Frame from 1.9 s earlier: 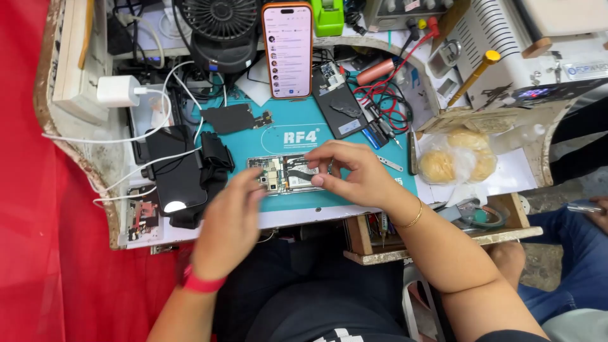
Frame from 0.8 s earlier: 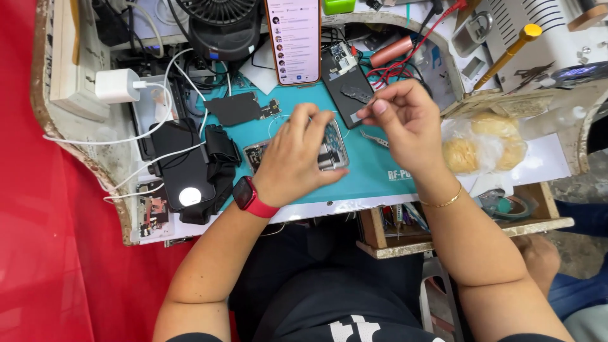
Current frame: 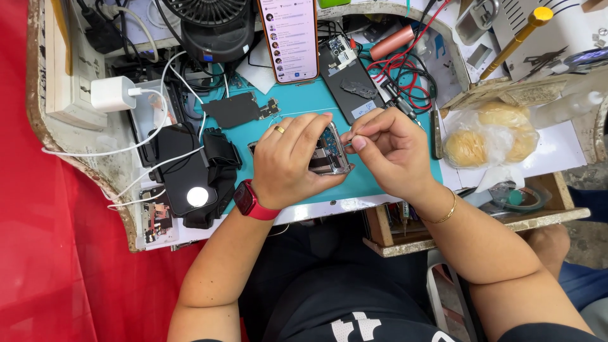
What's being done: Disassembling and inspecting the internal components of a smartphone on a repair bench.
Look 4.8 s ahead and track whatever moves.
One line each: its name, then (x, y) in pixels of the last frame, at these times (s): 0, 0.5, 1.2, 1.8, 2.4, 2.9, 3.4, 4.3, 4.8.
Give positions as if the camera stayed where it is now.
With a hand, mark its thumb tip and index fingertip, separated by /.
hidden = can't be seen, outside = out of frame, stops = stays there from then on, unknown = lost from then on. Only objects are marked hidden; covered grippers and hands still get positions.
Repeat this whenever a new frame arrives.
metal SIM ejector pin: (348, 143) (346, 139) (347, 133) hidden hidden hidden hidden (381, 125) (381, 125)
small SIM card tray: hidden hidden hidden hidden hidden hidden (343, 136) (364, 86) (344, 70)
left hand: (348, 154)/(329, 115) (352, 162)/(338, 123) (350, 163)/(340, 119) (341, 189)/(338, 139) (345, 167)/(338, 111) (340, 168)/(337, 113) (339, 170)/(335, 114) (355, 196)/(347, 134) (354, 192)/(347, 136)
right hand: (357, 138)/(362, 134) (359, 136)/(363, 132) (355, 128)/(357, 128) (386, 121)/(377, 114) (348, 135)/(346, 129) (343, 134)/(345, 134) (349, 131)/(349, 135) (375, 78)/(375, 82) (354, 65)/(363, 71)

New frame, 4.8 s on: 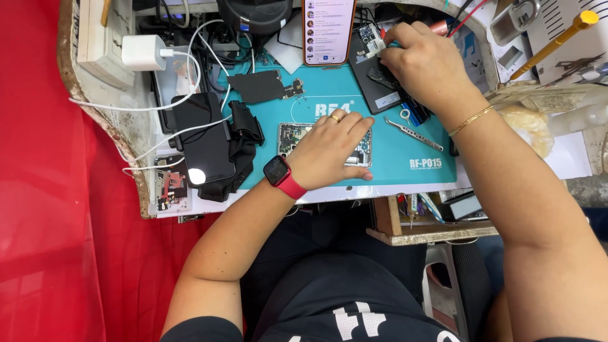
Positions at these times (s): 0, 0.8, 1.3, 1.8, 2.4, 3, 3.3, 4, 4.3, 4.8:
opened smartphone with exposed internals: (325, 144) (333, 147) (325, 147) (335, 143) (354, 92) (367, 100) (365, 100) (378, 108) stops
left hand: (372, 179)/(371, 123) (342, 107)/(347, 82) (271, 97)/(254, 78) (280, 98)/(267, 77) (350, 104)/(347, 77) (362, 114)/(362, 91) (361, 114)/(359, 86) (368, 117)/(370, 100) (369, 123)/(368, 100) (368, 124)/(366, 99)
right hand: (385, 53)/(392, 60) (385, 86)/(382, 75) (336, 175)/(330, 122) (341, 177)/(343, 123) (352, 132)/(367, 85) (380, 111)/(377, 112) (384, 110)/(377, 110) (412, 99)/(417, 80) (411, 97)/(421, 72) (410, 98)/(423, 72)

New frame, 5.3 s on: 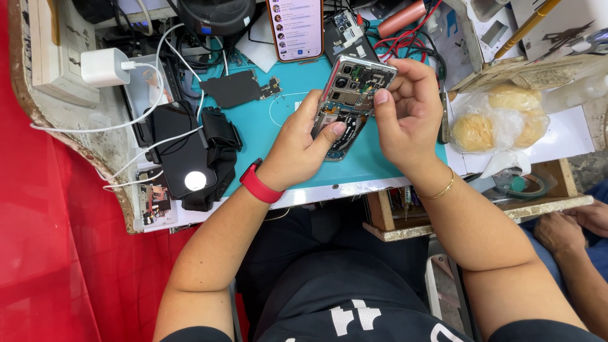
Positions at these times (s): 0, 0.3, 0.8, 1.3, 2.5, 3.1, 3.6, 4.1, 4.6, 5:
opened smartphone with exposed internals: (349, 106) (347, 106) (345, 104) (347, 106) (344, 93) (348, 92) (353, 87) stops
left hand: (343, 122)/(340, 95) (341, 121)/(341, 94) (338, 119)/(338, 90) (343, 122)/(341, 96) (315, 56)/(359, 58) (314, 59)/(371, 66) (329, 82)/(342, 62) (328, 84)/(336, 60) (331, 83)/(337, 61) (333, 83)/(339, 60)
right hand: (381, 90)/(392, 66) (380, 89)/(390, 62) (384, 89)/(392, 61) (389, 86)/(393, 62) (370, 82)/(379, 47) (380, 79)/(393, 76) (381, 74)/(396, 72) (376, 80)/(394, 67) (377, 81)/(394, 67) (372, 84)/(392, 66)

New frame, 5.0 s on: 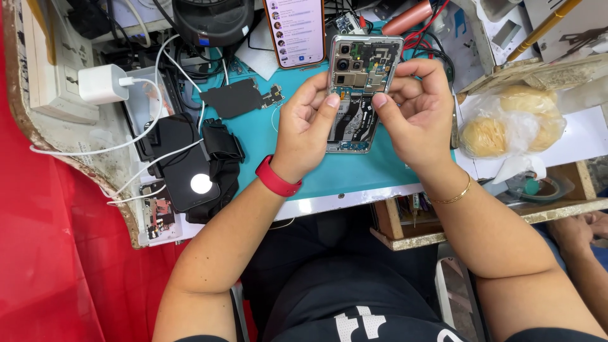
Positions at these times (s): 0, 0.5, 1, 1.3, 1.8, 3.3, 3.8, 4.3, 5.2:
opened smartphone with exposed internals: (358, 94) (358, 95) (358, 95) (358, 96) (360, 97) (367, 107) (365, 109) (365, 112) (360, 99)
left hand: (337, 95)/(343, 71) (338, 95)/(344, 74) (338, 94)/(346, 72) (338, 95)/(345, 74) (340, 97)/(346, 75) (348, 105)/(355, 84) (348, 101)/(360, 80) (349, 105)/(361, 83) (339, 97)/(346, 74)
right hand: (377, 95)/(399, 75) (380, 88)/(400, 70) (385, 88)/(401, 67) (380, 90)/(400, 67) (381, 90)/(412, 70) (392, 87)/(401, 56) (385, 86)/(383, 69) (386, 86)/(383, 72) (404, 79)/(416, 51)

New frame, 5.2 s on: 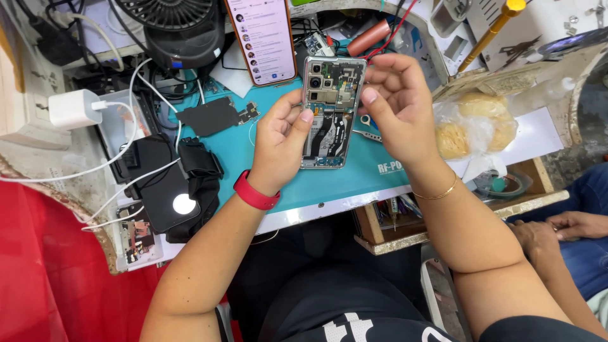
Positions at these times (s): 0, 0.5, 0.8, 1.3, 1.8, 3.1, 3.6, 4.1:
opened smartphone with exposed internals: (330, 112) (326, 110) (330, 112) (332, 114) (330, 118) (329, 111) (334, 114) (298, 173)
left hand: (310, 112)/(315, 90) (308, 110)/(312, 88) (312, 113)/(316, 90) (314, 115)/(318, 92) (316, 114)/(322, 89) (311, 112)/(315, 88) (314, 115)/(316, 91) (296, 151)/(306, 141)
right hand: (368, 92)/(377, 66) (344, 110)/(356, 72) (343, 108)/(353, 72) (341, 110)/(353, 73) (338, 116)/(348, 75) (347, 107)/(349, 79) (341, 112)/(354, 79) outside

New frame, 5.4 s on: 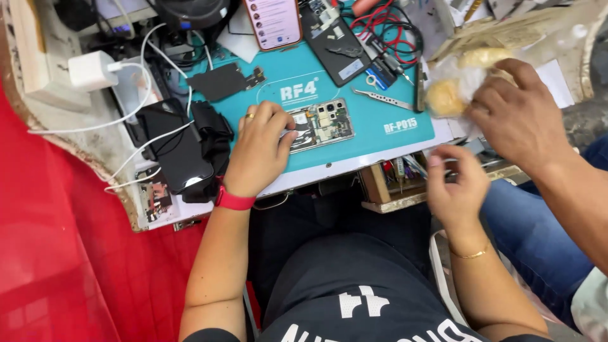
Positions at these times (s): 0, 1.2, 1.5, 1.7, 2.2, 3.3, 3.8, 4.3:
left hand: (294, 135)/(289, 132) (277, 129)/(278, 117) (275, 131)/(279, 117) (274, 131)/(280, 117) (275, 132)/(280, 116) (278, 131)/(281, 113) (286, 131)/(290, 115) (301, 137)/(305, 122)
right hand: (435, 156)/(436, 148) (404, 115)/(398, 96) (349, 147)/(338, 151) (347, 151)/(339, 154) (346, 148)/(337, 151) (351, 144)/(339, 147) (375, 129)/(362, 134) (381, 125)/(373, 122)

